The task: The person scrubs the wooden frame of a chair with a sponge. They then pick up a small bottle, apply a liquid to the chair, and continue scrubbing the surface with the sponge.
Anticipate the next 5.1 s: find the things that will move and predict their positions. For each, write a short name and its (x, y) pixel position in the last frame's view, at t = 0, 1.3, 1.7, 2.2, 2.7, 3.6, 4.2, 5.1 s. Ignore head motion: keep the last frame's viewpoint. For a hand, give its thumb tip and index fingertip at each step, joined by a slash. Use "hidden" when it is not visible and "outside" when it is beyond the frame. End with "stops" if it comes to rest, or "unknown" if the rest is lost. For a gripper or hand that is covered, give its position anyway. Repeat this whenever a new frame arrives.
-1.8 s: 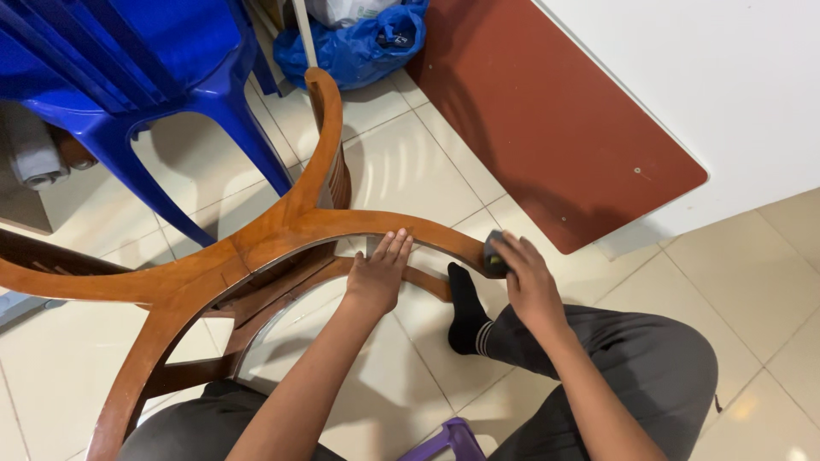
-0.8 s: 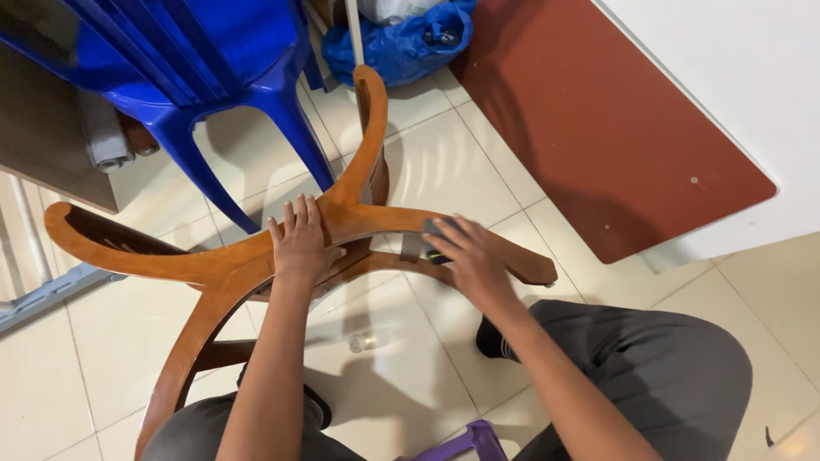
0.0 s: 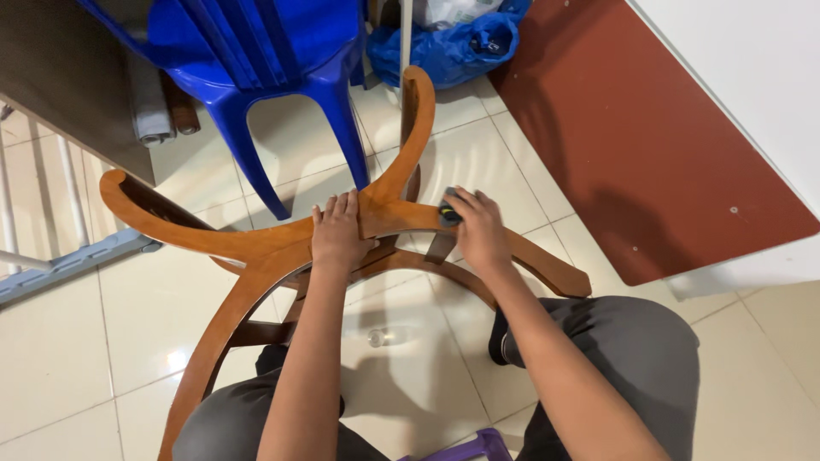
dark grey and yellow sponge: (451, 209) (375, 184) (372, 227) (329, 227) (371, 191) (342, 204) (388, 191) (373, 183)
curved wooden chair frame: (320, 241) (336, 234) (336, 234) (328, 239) (333, 233) stops
left hand: (375, 245)/(352, 189) (316, 245)/(308, 214) (306, 242)/(316, 211) (305, 240)/(314, 215) (302, 245)/(311, 213) (304, 244)/(312, 214) (305, 241)/(310, 213) (309, 252)/(305, 208)
right hand: (465, 224)/(447, 193) (398, 192)/(371, 166) (406, 223)/(356, 220) (364, 230)/(323, 222) (398, 191)/(362, 173) (382, 202)/(330, 191) (416, 190)/(377, 179) (405, 184)/(366, 170)

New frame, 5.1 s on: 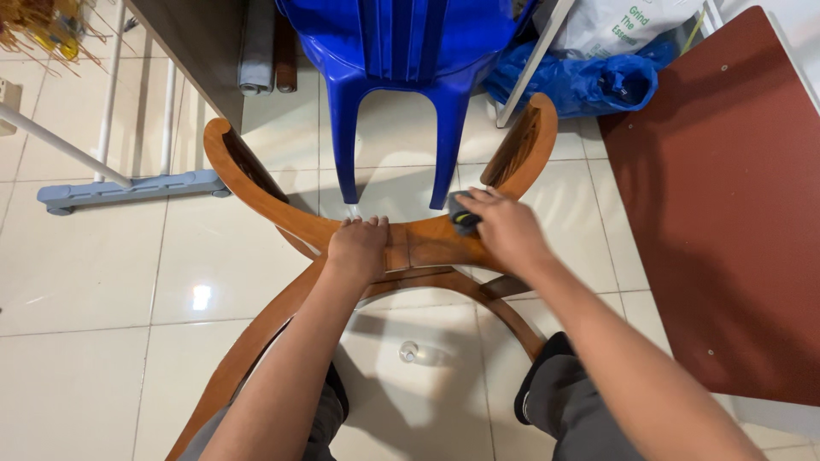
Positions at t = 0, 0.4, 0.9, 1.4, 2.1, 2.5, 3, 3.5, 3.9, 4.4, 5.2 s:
dark grey and yellow sponge: (463, 214) (431, 272) (422, 226) (466, 232) (463, 270) (448, 212) (452, 246) (435, 268) (476, 222) (434, 255) (444, 214)
left hand: (373, 261)/(382, 214) (368, 251)/(384, 219) (371, 253)/(383, 208) (376, 254)/(386, 217) (378, 264)/(383, 218) (373, 262)/(385, 218) (400, 285)/(389, 214) (391, 276)/(397, 217) (378, 264)/(400, 215) (389, 276)/(389, 215) (387, 283)/(388, 224)
right hand: (496, 224)/(460, 198) (467, 270)/(422, 277) (455, 236)/(413, 218) (499, 235)/(456, 222) (499, 265)/(463, 264) (471, 222)/(440, 197) (481, 248)/(441, 235) (466, 272)/(428, 270) (506, 233)/(473, 210) (465, 251)/(423, 244) (456, 227)/(443, 192)

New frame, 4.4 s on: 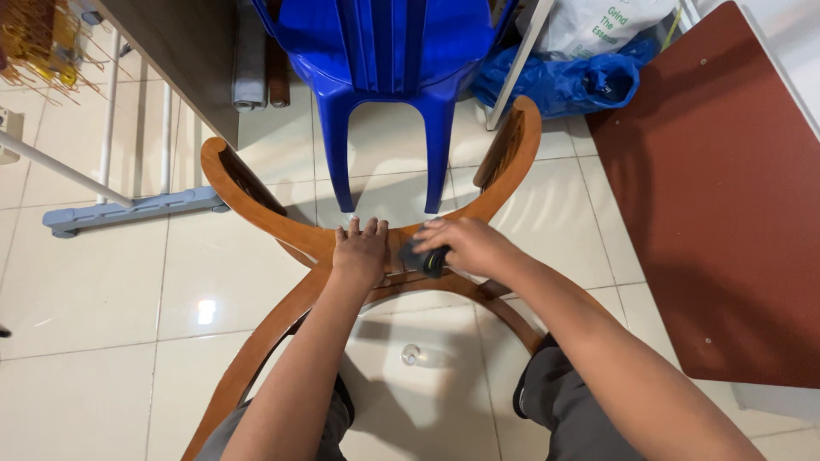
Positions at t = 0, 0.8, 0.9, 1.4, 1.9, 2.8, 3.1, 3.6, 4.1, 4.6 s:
dark grey and yellow sponge: (425, 257) (434, 216) (434, 218) (435, 227) (416, 245) (479, 251) (421, 251) (445, 231) (454, 240) (405, 257)
left hand: (383, 280)/(381, 220) (381, 286)/(380, 229) (380, 288)/(379, 231) (376, 296)/(381, 240) (378, 287)/(381, 241) (386, 295)/(385, 238) (383, 297)/(385, 240) (383, 300)/(383, 245) (362, 261)/(395, 196) (384, 300)/(380, 229)
right hand: (456, 252)/(414, 247) (446, 228)/(432, 195) (447, 231)/(434, 198) (446, 237)/(434, 210) (439, 254)/(417, 230) (501, 247)/(466, 235) (459, 251)/(413, 237) (472, 237)/(435, 215) (484, 243)/(442, 231) (439, 261)/(400, 253)

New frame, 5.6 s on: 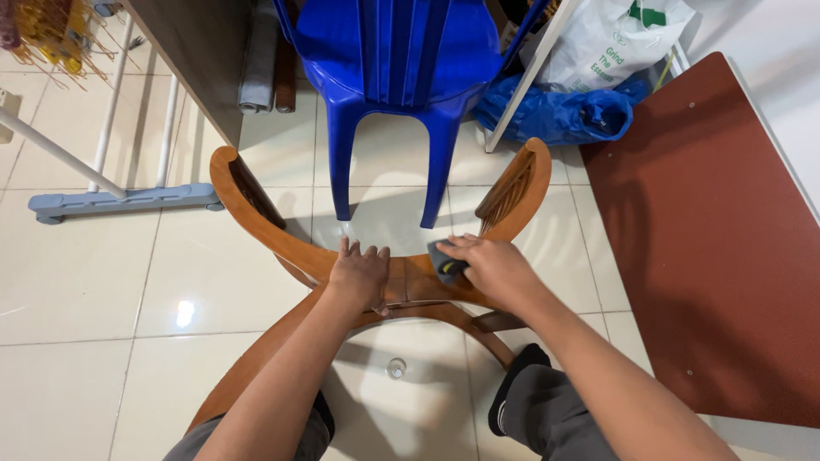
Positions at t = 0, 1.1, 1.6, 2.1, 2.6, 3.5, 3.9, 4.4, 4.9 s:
dark grey and yellow sponge: (447, 261) (455, 292) (418, 290) (419, 273) (442, 249) (416, 292) (462, 246) (464, 294) (425, 303)
left hand: (384, 318)/(382, 247) (385, 315)/(382, 249) (383, 316)/(382, 249) (381, 317)/(383, 248) (382, 315)/(385, 240) (381, 316)/(384, 241) (384, 315)/(386, 241) (381, 315)/(388, 241) (381, 301)/(384, 247)
right hand: (478, 270)/(439, 249) (485, 291)/(446, 288) (455, 293)/(413, 290) (450, 276)/(413, 266) (472, 255)/(432, 233) (451, 299)/(422, 296) (493, 256)/(457, 234) (493, 288)/(454, 285) (456, 305)/(420, 302)

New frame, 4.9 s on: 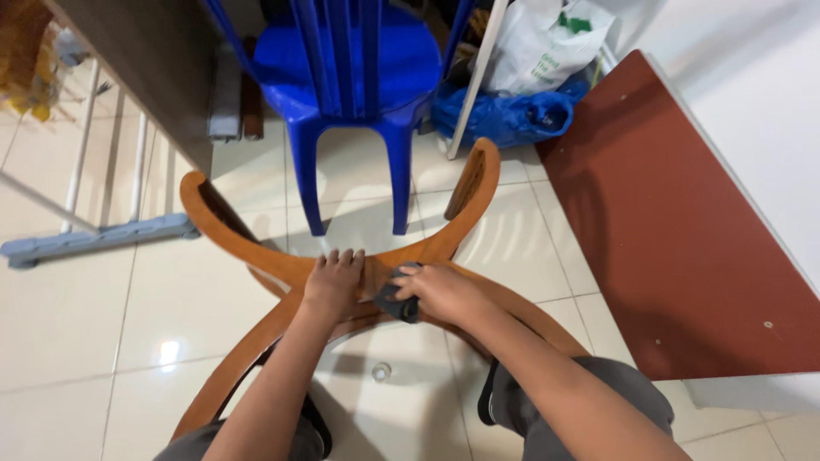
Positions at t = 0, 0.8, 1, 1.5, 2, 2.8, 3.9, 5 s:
dark grey and yellow sponge: (398, 297) (435, 277) (415, 255) (449, 260) (471, 224) (484, 198) (480, 178) (421, 237)
left hand: (360, 302)/(358, 251) (379, 267)/(380, 269) (381, 262)/(380, 259) (413, 251)/(414, 247) (433, 250)/(429, 247) (456, 236)/(448, 227) (459, 237)/(449, 226) (364, 307)/(372, 246)
right hand: (428, 296)/(394, 297) (450, 300)/(430, 275) (437, 275)/(416, 244) (450, 296)/(443, 255) (492, 236)/(468, 215) (504, 212)/(477, 195) (497, 193)/(474, 179) (441, 248)/(412, 228)

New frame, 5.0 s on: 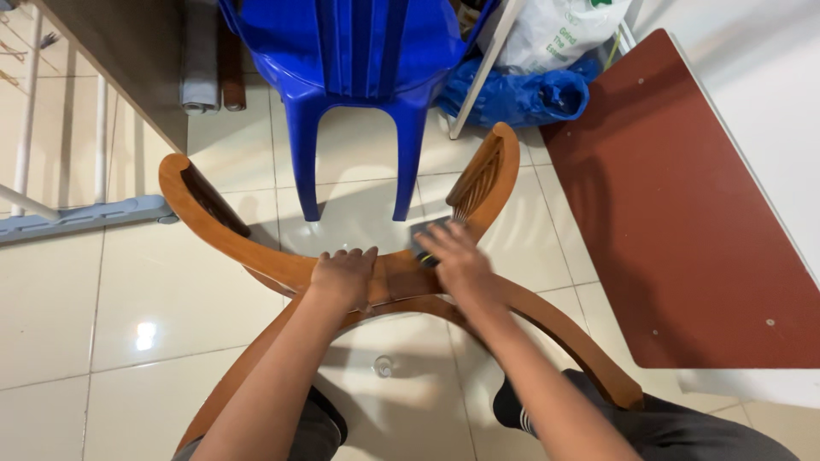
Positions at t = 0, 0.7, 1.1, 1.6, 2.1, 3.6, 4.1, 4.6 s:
dark grey and yellow sponge: (429, 242) (402, 255) (458, 280) (392, 255) (400, 249) (407, 296) (406, 257) (452, 252)
left hand: (366, 315)/(373, 248) (363, 308)/(368, 259) (365, 308)/(357, 258) (368, 314)/(343, 269) (354, 277)/(352, 263) (366, 289)/(372, 264) (371, 281)/(378, 239) (369, 281)/(374, 256)
right hand: (450, 255)/(420, 232) (422, 269)/(393, 245) (480, 302)/(449, 279) (418, 273)/(380, 250) (419, 248)/(395, 241) (427, 319)/(398, 300) (423, 276)/(397, 251) (473, 271)/(451, 239)

